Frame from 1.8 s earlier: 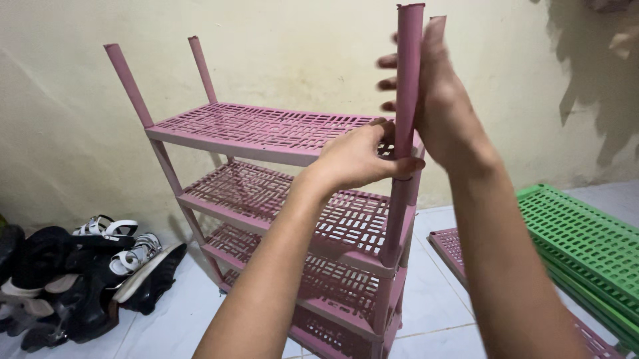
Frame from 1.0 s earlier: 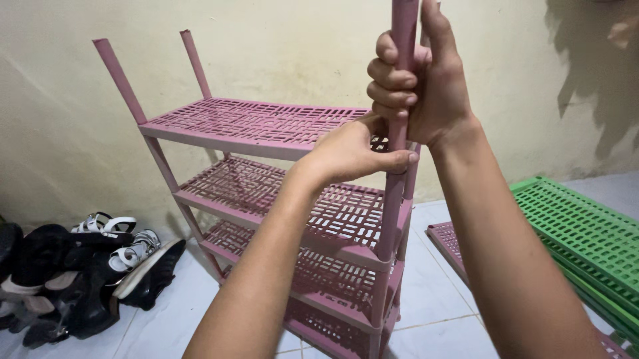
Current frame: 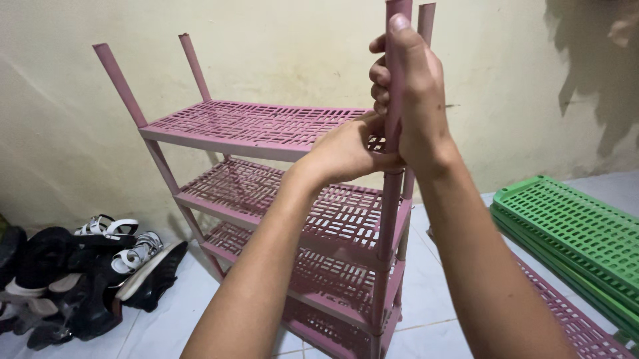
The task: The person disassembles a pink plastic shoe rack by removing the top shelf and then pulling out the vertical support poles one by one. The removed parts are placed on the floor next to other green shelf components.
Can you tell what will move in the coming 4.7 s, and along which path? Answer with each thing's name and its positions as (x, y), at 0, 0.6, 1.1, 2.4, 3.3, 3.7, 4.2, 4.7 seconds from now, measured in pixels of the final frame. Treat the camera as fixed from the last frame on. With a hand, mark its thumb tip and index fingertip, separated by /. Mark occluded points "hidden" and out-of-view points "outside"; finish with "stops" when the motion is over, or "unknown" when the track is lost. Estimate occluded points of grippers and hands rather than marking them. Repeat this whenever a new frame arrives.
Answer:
right hand: (402, 27)/(378, 53) (434, 27)/(376, 60) (376, 41)/(384, 30) (375, 30)/(373, 39) (371, 45)/(390, 24) (390, 23)/(378, 42) outside/(408, 58) (371, 50)/(391, 29)

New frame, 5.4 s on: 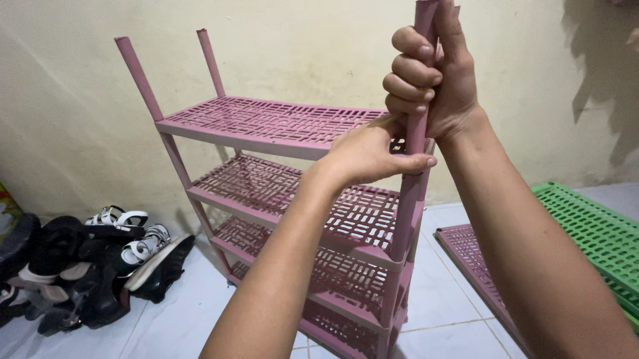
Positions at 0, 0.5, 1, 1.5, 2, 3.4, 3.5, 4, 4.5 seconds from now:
right hand: outside/(436, 66) (435, 34)/(417, 27) (442, 12)/(409, 45) outside/(428, 56) (410, 13)/(416, 18) (410, 24)/(407, 31) (417, 19)/(403, 36) outside/(423, 51) (417, 36)/(415, 18)

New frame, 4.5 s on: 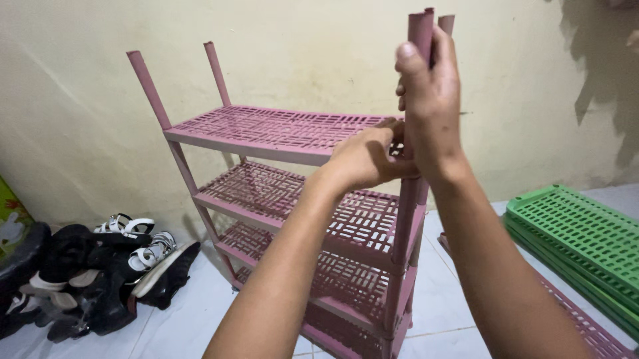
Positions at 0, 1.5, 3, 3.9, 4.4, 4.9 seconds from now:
pink plastic support pole: (416, 86) (420, 83) (415, 86) (419, 88) (430, 40) (462, 44)
left hand: (423, 170)/(413, 134) (422, 172)/(410, 130) (426, 172)/(412, 144) (430, 172)/(405, 151) (430, 179)/(412, 154) (454, 133)/(428, 99)
right hand: (412, 48)/(411, 30) (404, 47)/(403, 47) (422, 31)/(401, 69) (452, 14)/(434, 69) outside/(460, 1) outside/(473, 0)

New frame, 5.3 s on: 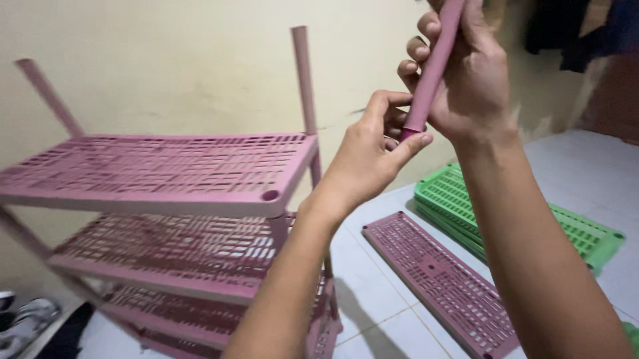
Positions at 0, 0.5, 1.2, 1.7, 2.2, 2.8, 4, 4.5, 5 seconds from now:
pink plastic support pole: (436, 62) (539, 126) (620, 272) outside outside outside hidden hidden hidden
pink plastic support pole: (305, 82) (305, 82) (305, 82) (305, 82) (305, 82) (305, 82) (305, 82) (305, 82) (332, 62)
pink plastic shoe rack: (175, 249) (175, 249) (175, 249) (175, 249) (175, 249) (175, 249) (175, 249) (175, 249) (188, 238)
left hand: (428, 137)/(409, 103) (517, 188)/(506, 160) (596, 313)/(591, 291) outside outside outside (449, 180)/(445, 126) (375, 189)/(368, 137) (324, 190)/(327, 158)
right hand: outside/(441, 9) (552, 130)/(519, 113) (621, 281)/(615, 270) outside outside outside (427, 120)/(415, 107) (332, 92)/(321, 92) (328, 110)/(315, 114)

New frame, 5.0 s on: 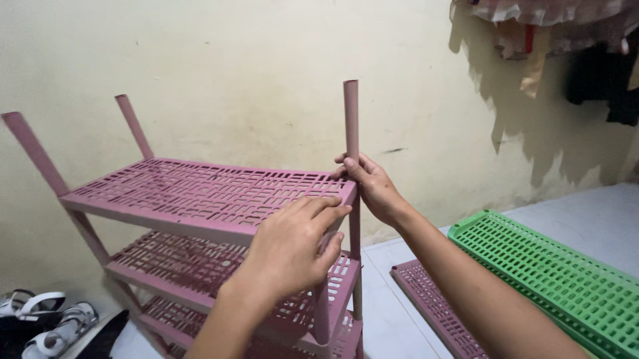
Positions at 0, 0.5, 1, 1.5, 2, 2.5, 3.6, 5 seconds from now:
pink plastic support pole: (352, 128) (337, 152) (237, 173) (203, 178) (206, 182) (214, 186) (194, 192) (192, 196)
pink plastic shoe rack: (215, 261) (234, 278) (236, 266) (225, 269) (231, 269) stops
left hand: (337, 237)/(343, 208) (280, 262)/(284, 233) (176, 238)/(190, 217) (284, 223)/(277, 194) (311, 232)/(294, 219) (313, 235)/(285, 210) (309, 234)/(287, 221) (307, 234)/(291, 212)
right hand: (350, 159)/(338, 160) (348, 178)/(337, 187) (285, 206)/(277, 209) (252, 141)/(282, 95) (256, 109)/(269, 135) (290, 88)/(297, 141) (283, 98)/(283, 147) (269, 108)/(278, 144)

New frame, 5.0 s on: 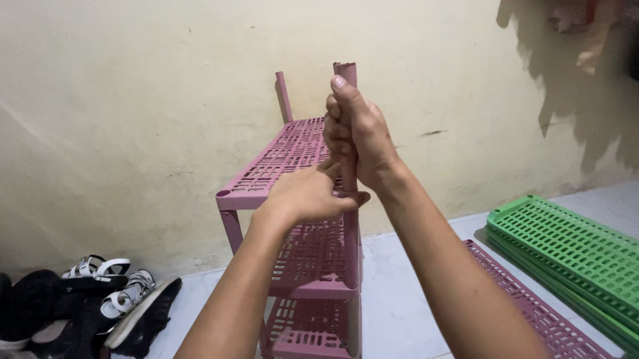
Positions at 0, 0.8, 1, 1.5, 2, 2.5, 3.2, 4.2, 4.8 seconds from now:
left hand: (364, 205)/(345, 186) (356, 202)/(337, 200) (347, 201)/(335, 198) (357, 207)/(341, 181) (366, 203)/(336, 179) (344, 198)/(335, 198) (363, 205)/(335, 188) (352, 203)/(341, 186) (366, 205)/(338, 173)
right hand: (339, 81)/(343, 116) (315, 132)/(349, 95) (294, 120)/(346, 92) (326, 93)/(341, 126) (357, 83)/(350, 124) (311, 115)/(329, 109) (341, 98)/(352, 128) (308, 111)/(331, 114) (356, 87)/(356, 125)

